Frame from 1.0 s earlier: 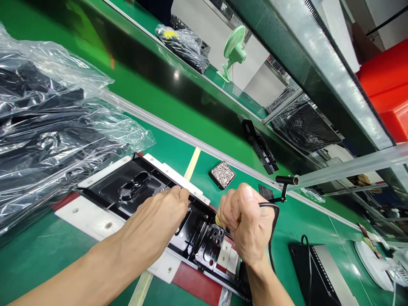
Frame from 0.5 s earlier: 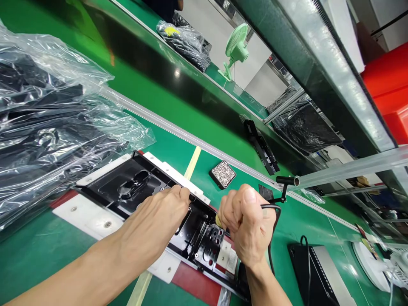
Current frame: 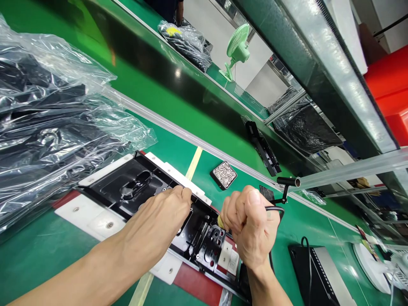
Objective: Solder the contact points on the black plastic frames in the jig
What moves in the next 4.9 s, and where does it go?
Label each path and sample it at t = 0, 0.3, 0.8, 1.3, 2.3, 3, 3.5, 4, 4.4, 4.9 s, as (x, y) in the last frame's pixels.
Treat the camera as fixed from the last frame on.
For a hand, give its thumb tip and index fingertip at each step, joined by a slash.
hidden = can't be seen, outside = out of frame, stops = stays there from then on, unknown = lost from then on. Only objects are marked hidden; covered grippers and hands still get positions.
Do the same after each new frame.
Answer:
right hand: (247, 188)/(244, 222) (248, 190)/(245, 224) (250, 189)/(245, 223) (250, 189)/(247, 223) (254, 188)/(250, 224) (257, 187)/(249, 224) (256, 188)/(250, 224) (257, 188)/(250, 224) stops

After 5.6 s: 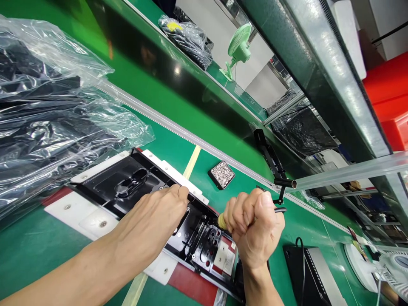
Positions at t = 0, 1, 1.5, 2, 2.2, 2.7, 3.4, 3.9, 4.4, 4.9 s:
right hand: (262, 188)/(252, 226) (265, 190)/(252, 227) (259, 191)/(248, 226) (257, 193)/(248, 227) (259, 192)/(249, 226) (255, 192)/(247, 226) (248, 189)/(243, 224) (250, 190)/(244, 225) (250, 191)/(245, 226) (245, 190)/(242, 224)

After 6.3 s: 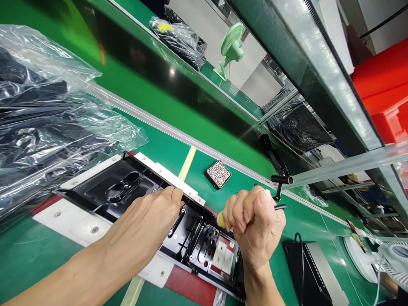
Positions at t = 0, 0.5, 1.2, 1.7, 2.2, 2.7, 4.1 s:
left hand: (172, 207)/(170, 215) (167, 208)/(169, 215) (167, 209)/(170, 215) (165, 210)/(170, 215) (163, 212)/(169, 218) (165, 210)/(170, 216) (165, 205)/(170, 215)
right hand: (261, 189)/(249, 223) (253, 190)/(246, 224) (255, 190)/(248, 226) (256, 192)/(248, 227) (256, 194)/(246, 229) (252, 194)/(245, 230) (251, 199)/(244, 230)

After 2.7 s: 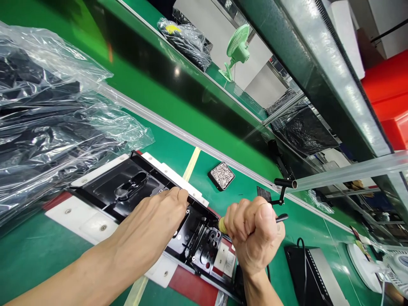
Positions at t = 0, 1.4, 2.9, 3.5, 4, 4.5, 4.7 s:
soldering iron with yellow grip: (224, 225) (226, 228) (280, 227) (269, 225) (239, 221) (227, 222) (225, 221)
left hand: (169, 210)/(175, 216) (170, 205)/(174, 216) (181, 203)/(167, 214) (180, 202)/(168, 213) (171, 207)/(171, 214) unknown
right hand: (260, 199)/(251, 234) (257, 203)/(250, 235) (333, 201)/(324, 230) (320, 204)/(307, 238) (273, 202)/(268, 237) (258, 199)/(251, 231) (257, 194)/(251, 228)

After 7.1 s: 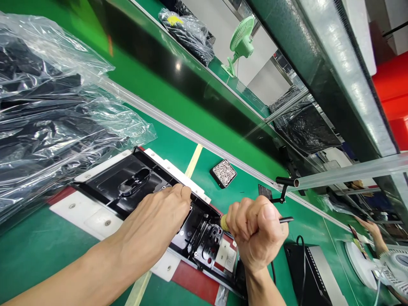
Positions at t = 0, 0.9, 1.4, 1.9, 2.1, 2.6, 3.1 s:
soldering iron with yellow grip: (225, 223) (226, 222) (226, 223) (227, 223) (228, 224) (232, 225) (289, 238)
left hand: (171, 206)/(178, 214) (174, 204)/(177, 213) (172, 205)/(177, 211) (174, 205)/(177, 213) (174, 206)/(178, 214) (173, 201)/(174, 212) (175, 199)/(172, 210)
right hand: (260, 200)/(256, 233) (260, 200)/(256, 234) (259, 200)/(255, 233) (260, 200)/(255, 232) (260, 201)/(254, 233) (255, 210)/(253, 238) (372, 222)/(360, 263)

